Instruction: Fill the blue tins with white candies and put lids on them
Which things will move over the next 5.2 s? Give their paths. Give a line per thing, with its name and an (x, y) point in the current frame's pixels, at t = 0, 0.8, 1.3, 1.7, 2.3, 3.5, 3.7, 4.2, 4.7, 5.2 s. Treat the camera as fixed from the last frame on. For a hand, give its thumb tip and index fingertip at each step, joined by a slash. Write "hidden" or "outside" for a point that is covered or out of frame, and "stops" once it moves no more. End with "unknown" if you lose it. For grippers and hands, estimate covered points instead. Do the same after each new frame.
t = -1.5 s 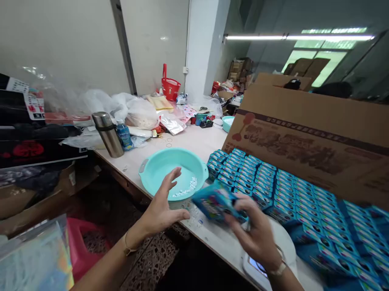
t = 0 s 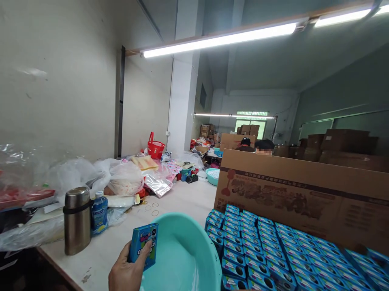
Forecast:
blue candy tin: (144, 246) (135, 245) (140, 252) (167, 260) (168, 259) (172, 253) (172, 253) (168, 257) (136, 260) (130, 249)
turquoise plastic basin: (179, 259) (179, 259) (179, 259) (179, 259) (179, 259) (179, 259) (179, 259) (179, 259) (179, 259) (162, 262)
handful of white candies: hidden hidden (179, 247) (184, 232) (184, 233) (185, 235) hidden hidden hidden hidden
left hand: (149, 239)/(141, 243) (139, 238)/(131, 244) (145, 255)/(138, 247) (167, 270)/(165, 263) (170, 268)/(169, 254) (171, 263)/(170, 251) (169, 264)/(169, 248) (167, 268)/(167, 254) (139, 262)/(132, 254) (135, 253)/(126, 244)

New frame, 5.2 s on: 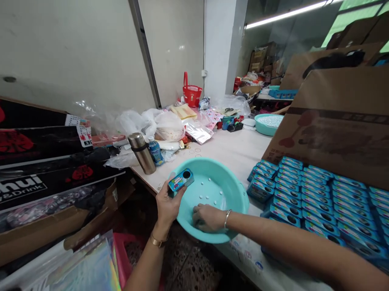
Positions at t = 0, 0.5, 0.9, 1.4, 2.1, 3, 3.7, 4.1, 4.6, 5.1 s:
blue candy tin: (181, 182) (187, 179) (194, 175) (181, 182) (199, 202) (210, 199) (208, 197) (210, 196) (204, 198) (176, 200)
left hand: (185, 186)/(177, 178) (191, 184)/(181, 174) (197, 180)/(187, 171) (186, 186)/(178, 181) (198, 207)/(195, 198) (208, 204)/(207, 193) (208, 204)/(207, 193) (209, 203)/(207, 192) (208, 206)/(203, 193) (180, 208)/(173, 197)
right hand: (198, 225)/(196, 226) (205, 209)/(209, 206) (187, 212)/(187, 218) unknown

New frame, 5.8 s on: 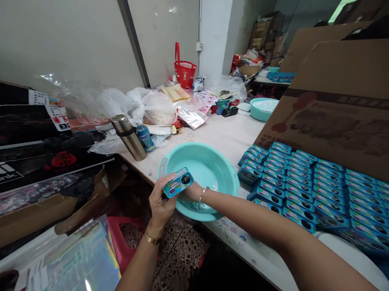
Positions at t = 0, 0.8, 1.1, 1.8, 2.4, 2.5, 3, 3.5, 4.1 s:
blue candy tin: (178, 184) (190, 185) (194, 186) (181, 183) (194, 188) (197, 189) (201, 186) (198, 185) (195, 195)
turquoise plastic basin: (198, 183) (202, 181) (207, 183) (206, 183) (196, 183) stops
left hand: (179, 190)/(174, 180) (186, 192)/(185, 180) (185, 193)/(188, 180) (182, 188)/(177, 179) (194, 194)/(190, 186) (197, 194)/(194, 186) (201, 192)/(199, 181) (199, 191)/(194, 179) (196, 199)/(192, 189)

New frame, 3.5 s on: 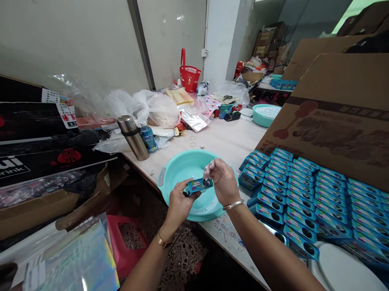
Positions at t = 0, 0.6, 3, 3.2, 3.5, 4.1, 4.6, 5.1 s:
blue candy tin: (198, 187) (195, 196) (169, 181) (167, 179) (162, 159) (292, 208) (388, 290) outside
turquoise plastic basin: (197, 185) (197, 185) hidden hidden (188, 155) stops
few white candies: hidden hidden hidden hidden (217, 157) outside hidden outside
left hand: (199, 193)/(195, 180) (196, 200)/(192, 190) (173, 184)/(163, 181) (172, 181)/(161, 177) (166, 161)/(156, 159) (292, 216)/(275, 196) outside/(368, 258) (322, 290)/(309, 250)
right hand: (215, 160)/(213, 169) (210, 179)/(210, 178) unknown

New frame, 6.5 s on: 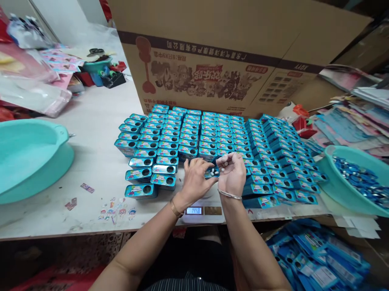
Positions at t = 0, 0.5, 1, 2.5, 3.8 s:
left hand: (216, 177)/(215, 168) (181, 189)/(176, 174) (162, 227)/(159, 213) (122, 268)/(83, 248) outside
right hand: (234, 152)/(230, 159) (256, 154)/(251, 161) (228, 193)/(220, 182) unknown

